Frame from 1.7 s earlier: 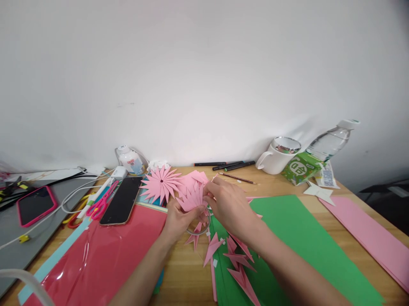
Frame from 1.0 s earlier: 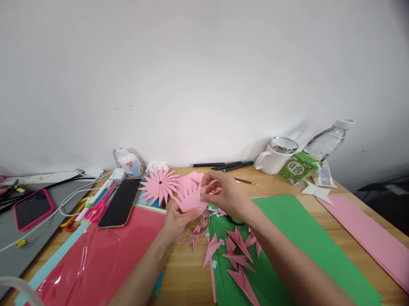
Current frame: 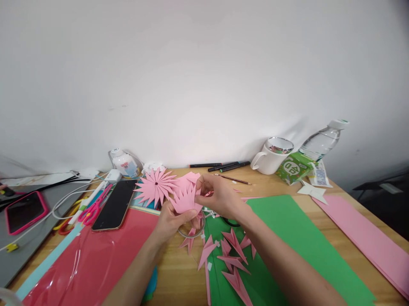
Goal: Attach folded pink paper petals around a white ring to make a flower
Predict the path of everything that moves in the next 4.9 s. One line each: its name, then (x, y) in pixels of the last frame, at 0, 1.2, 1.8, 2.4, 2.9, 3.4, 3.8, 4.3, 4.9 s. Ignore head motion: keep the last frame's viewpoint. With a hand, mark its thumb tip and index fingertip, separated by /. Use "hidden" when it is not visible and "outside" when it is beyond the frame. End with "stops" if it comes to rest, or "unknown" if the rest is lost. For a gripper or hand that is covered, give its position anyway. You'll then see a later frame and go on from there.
fan of folded pink paper petals: (185, 201) (167, 201) (165, 209) (166, 210) (165, 211) (167, 213) (167, 212) (167, 202) (174, 199)
left hand: (198, 212)/(197, 222) (185, 203)/(182, 201) (183, 205)/(177, 207) (182, 207)/(177, 208) (182, 205)/(179, 207) (182, 209)/(183, 207) (184, 210)/(179, 208) (186, 201)/(186, 204) (190, 201)/(189, 201)
right hand: (199, 200)/(197, 194) (186, 199)/(174, 196) (188, 205)/(174, 203) (186, 207)/(178, 206) (189, 206)/(178, 208) (189, 204)/(183, 209) (190, 202)/(186, 210) (197, 191)/(200, 191) (181, 197)/(197, 204)

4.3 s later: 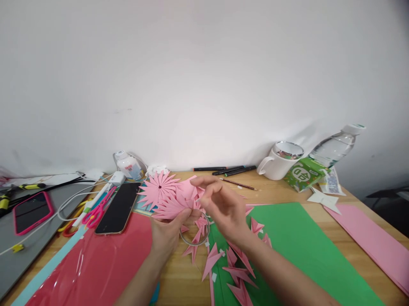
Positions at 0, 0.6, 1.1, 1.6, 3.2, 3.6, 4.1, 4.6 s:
fan of folded pink paper petals: (171, 208) (179, 205) (179, 205) (181, 202) (185, 200) (190, 201) (190, 203) (199, 206)
left hand: (191, 208)/(191, 210) (195, 208)/(194, 207) (195, 208)/(194, 208) (196, 208)/(196, 207) (200, 211)/(196, 215) (202, 212)/(198, 214) (196, 218)/(196, 215) (194, 224)/(199, 219)
right hand: (204, 199)/(207, 200) (186, 203)/(202, 212) (187, 201)/(204, 212) (189, 194)/(204, 208) (185, 203)/(200, 207) (194, 196)/(200, 203) (202, 222)/(188, 184) (197, 219)/(200, 208)

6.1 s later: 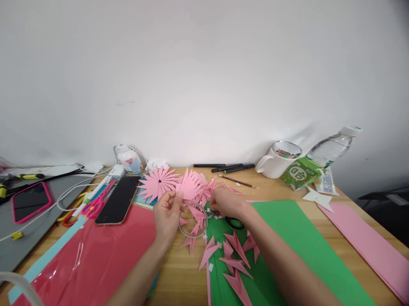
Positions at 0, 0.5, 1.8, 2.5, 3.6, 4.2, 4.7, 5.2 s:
fan of folded pink paper petals: (189, 187) (193, 188) (194, 190) (197, 195) (193, 201) (194, 201) (193, 200) (192, 196)
left hand: (185, 192)/(182, 198) (187, 195)/(185, 200) (188, 194)/(181, 185) (190, 199)/(193, 193) (185, 202)/(194, 198) (183, 203)/(194, 199) (180, 205)/(194, 199) (185, 200)/(186, 190)
right hand: (218, 208)/(219, 215) (215, 205)/(212, 209) (217, 206)/(214, 212) (205, 192)/(195, 188) (202, 194)/(197, 196) (201, 190)/(197, 195) stops

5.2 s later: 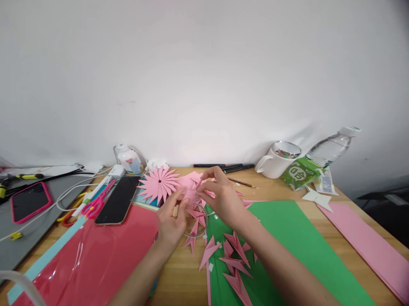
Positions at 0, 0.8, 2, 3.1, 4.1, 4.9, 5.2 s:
fan of folded pink paper petals: (192, 196) (199, 198) (204, 208) (203, 208) (201, 199) (196, 200) (198, 201)
left hand: (185, 200)/(187, 190) (189, 204)/(196, 204) (192, 208)/(205, 208) (193, 209)/(207, 210) (190, 204)/(200, 202) (184, 204)/(196, 199) (185, 206)/(198, 199)
right hand: (202, 190)/(199, 196) (204, 193)/(200, 188) (213, 199)/(212, 207) (215, 203)/(207, 204) (214, 190)/(204, 192) (205, 193)/(196, 198) (206, 194)/(200, 200)

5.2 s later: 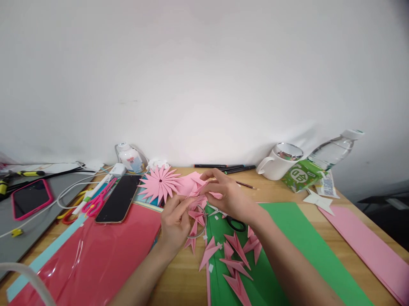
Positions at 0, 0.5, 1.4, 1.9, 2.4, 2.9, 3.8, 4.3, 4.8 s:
left hand: (186, 205)/(199, 200) (185, 206)/(199, 199) (190, 208)/(205, 208) (192, 209)/(207, 209) (192, 209)/(207, 210) (193, 210)/(208, 210) (189, 209)/(204, 204) stops
right hand: (207, 194)/(201, 200) (207, 193)/(206, 201) (208, 201)/(203, 204) (209, 205)/(200, 204) (207, 207)/(202, 206) (208, 207)/(202, 205) (207, 197)/(207, 208) (206, 197)/(204, 206) (206, 197)/(204, 205)

